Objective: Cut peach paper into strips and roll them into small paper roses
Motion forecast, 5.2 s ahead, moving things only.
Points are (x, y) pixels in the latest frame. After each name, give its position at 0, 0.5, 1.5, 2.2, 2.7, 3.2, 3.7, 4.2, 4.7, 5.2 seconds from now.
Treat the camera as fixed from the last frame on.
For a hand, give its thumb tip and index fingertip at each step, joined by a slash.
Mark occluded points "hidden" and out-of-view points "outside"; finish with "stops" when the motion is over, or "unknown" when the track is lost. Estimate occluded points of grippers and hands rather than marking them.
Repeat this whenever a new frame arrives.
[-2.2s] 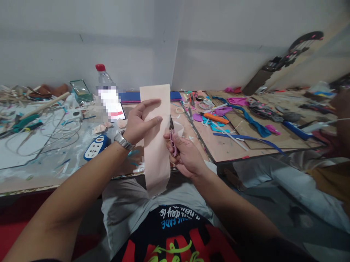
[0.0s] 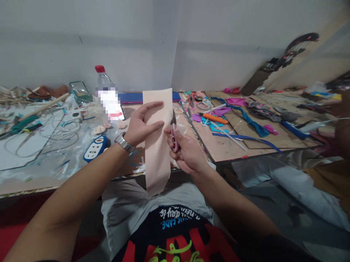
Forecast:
peach paper strip: (157, 145) (157, 145) (157, 147) (158, 149) (157, 148) (157, 148) (157, 148) (157, 147) (154, 153) (153, 151)
thin peach paper strip: hidden hidden hidden (184, 131) (184, 131) (184, 131) (184, 131) (184, 131) (184, 131) (180, 155)
pink-handled thread snips: (174, 131) (174, 132) (174, 132) (175, 131) (174, 132) (174, 129) (175, 130) (173, 129) (177, 122) (164, 110)
left hand: (164, 123)/(161, 103) (163, 122)/(160, 103) (163, 121)/(160, 104) (165, 123)/(164, 107) (164, 122)/(163, 105) (163, 122)/(163, 105) (162, 120)/(161, 104) (159, 114)/(156, 104) (151, 115)/(148, 107) (152, 114)/(149, 107)
right hand: (176, 127)/(165, 131) (175, 128)/(165, 132) (175, 129)/(165, 132) (175, 129)/(166, 132) (173, 134)/(165, 133) (174, 131)/(166, 133) (174, 132)/(167, 132) (172, 136)/(168, 132) (176, 129)/(176, 133) (159, 113)/(159, 117)

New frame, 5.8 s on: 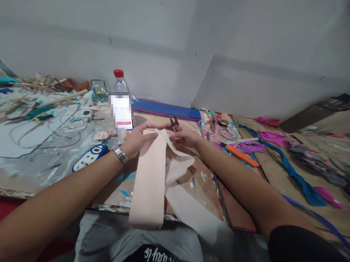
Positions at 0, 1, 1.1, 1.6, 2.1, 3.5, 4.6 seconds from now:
peach paper strip: (150, 178) (149, 180) (150, 181) (151, 182) (149, 181) (144, 170) (145, 169)
thin peach paper strip: (180, 195) (176, 180) (176, 179) (177, 180) (183, 181) stops
pink-handled thread snips: (175, 124) (180, 127) (179, 128) (177, 131) (180, 130) (163, 160) (162, 158)
left hand: (162, 134)/(158, 128) (151, 136)/(158, 138) (150, 138)/(158, 140) (152, 139)/(162, 138) (152, 138)/(161, 135) (147, 130)/(160, 125) (143, 131)/(163, 124)
right hand: (171, 136)/(165, 129) (170, 136)/(172, 134) (169, 137)/(172, 135) (169, 139)/(170, 137) (178, 120)/(167, 131) (156, 153)/(156, 159) (159, 152)/(155, 161)

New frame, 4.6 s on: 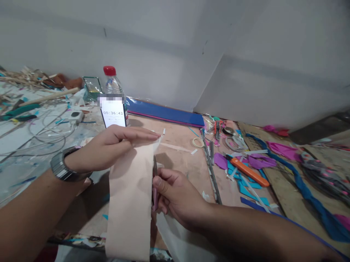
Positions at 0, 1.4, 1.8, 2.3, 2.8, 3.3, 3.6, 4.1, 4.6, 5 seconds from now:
thin peach paper strip: (178, 239) (178, 239) (178, 239) (178, 239) (178, 239) (178, 239) (178, 239) (178, 239) (178, 239) (189, 239)
pink-handled thread snips: (155, 182) (157, 180) (157, 177) (156, 178) (154, 178) (157, 175) (157, 176) (157, 180) (160, 177) (155, 178)
right hand: (151, 177)/(146, 183) (152, 168)/(152, 184) (154, 169)/(150, 180) (153, 174)/(149, 179) (148, 185)/(143, 181) (153, 175)/(149, 176) (152, 174)/(149, 178) (154, 174)/(152, 185) (158, 171)/(152, 178) (151, 177)/(147, 183)

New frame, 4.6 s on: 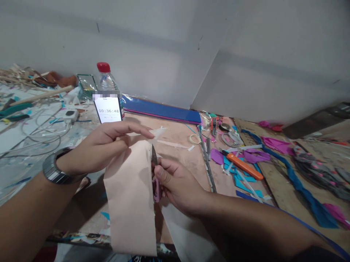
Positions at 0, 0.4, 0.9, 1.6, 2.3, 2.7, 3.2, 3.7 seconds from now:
peach paper strip: (130, 195) (127, 195) (121, 193) (128, 195) (133, 200) (133, 201) stops
thin peach paper strip: (180, 227) (184, 230) (197, 230) (182, 226) (175, 224) stops
left hand: (132, 143)/(152, 137) (131, 142)/(151, 133) (125, 146)/(140, 124) (133, 141)/(150, 130) (132, 147)/(156, 133) (129, 148)/(157, 133) (129, 148)/(157, 133) (126, 151)/(158, 135)
right hand: (154, 167)/(148, 175) (146, 173)/(144, 179) (146, 172)/(142, 157) (151, 169)/(141, 162) (149, 163)/(146, 168) (149, 164)/(145, 170) (147, 166)/(145, 172) (151, 161)/(150, 173)

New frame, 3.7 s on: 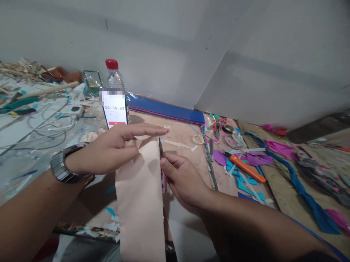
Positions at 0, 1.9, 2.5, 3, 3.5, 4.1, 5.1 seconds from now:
peach paper strip: (141, 199) (138, 187) (190, 113) (224, 9) (187, 93) stops
thin peach paper strip: (184, 222) (184, 222) (180, 209) (175, 199) (173, 196) (184, 179) (112, 168)
pink-handled thread snips: (163, 164) (159, 168) (214, 118) (255, 38) (200, 130) hidden hidden
left hand: (135, 148)/(168, 133) (132, 111)/(133, 94) (157, 145)/(159, 138) (158, 171)/(163, 162) (161, 164)/(158, 166) (147, 134)/(148, 133) (121, 146)/(127, 137)
right hand: (160, 158)/(158, 171) (147, 179)/(148, 174) (206, 108)/(208, 115) (252, 41)/(218, 62) (190, 122)/(192, 118) (207, 135)/(190, 133) (166, 147)/(155, 136)

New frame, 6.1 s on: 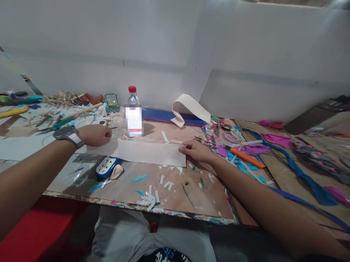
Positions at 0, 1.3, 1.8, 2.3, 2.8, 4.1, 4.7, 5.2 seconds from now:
thin peach paper strip: (129, 151) (128, 148) (128, 148) (127, 149) (126, 149) (120, 148) stops
left hand: (115, 137)/(110, 136) (184, 172)/(181, 157) (184, 172)/(182, 155) (183, 172)/(182, 155) (183, 172)/(182, 157) stops
right hand: (178, 149)/(183, 156) (182, 150)/(182, 151) (183, 150)/(178, 150) (181, 151)/(178, 150) (182, 149)/(178, 149) (189, 156)/(181, 157) (187, 158)/(176, 154) (186, 158)/(178, 155)

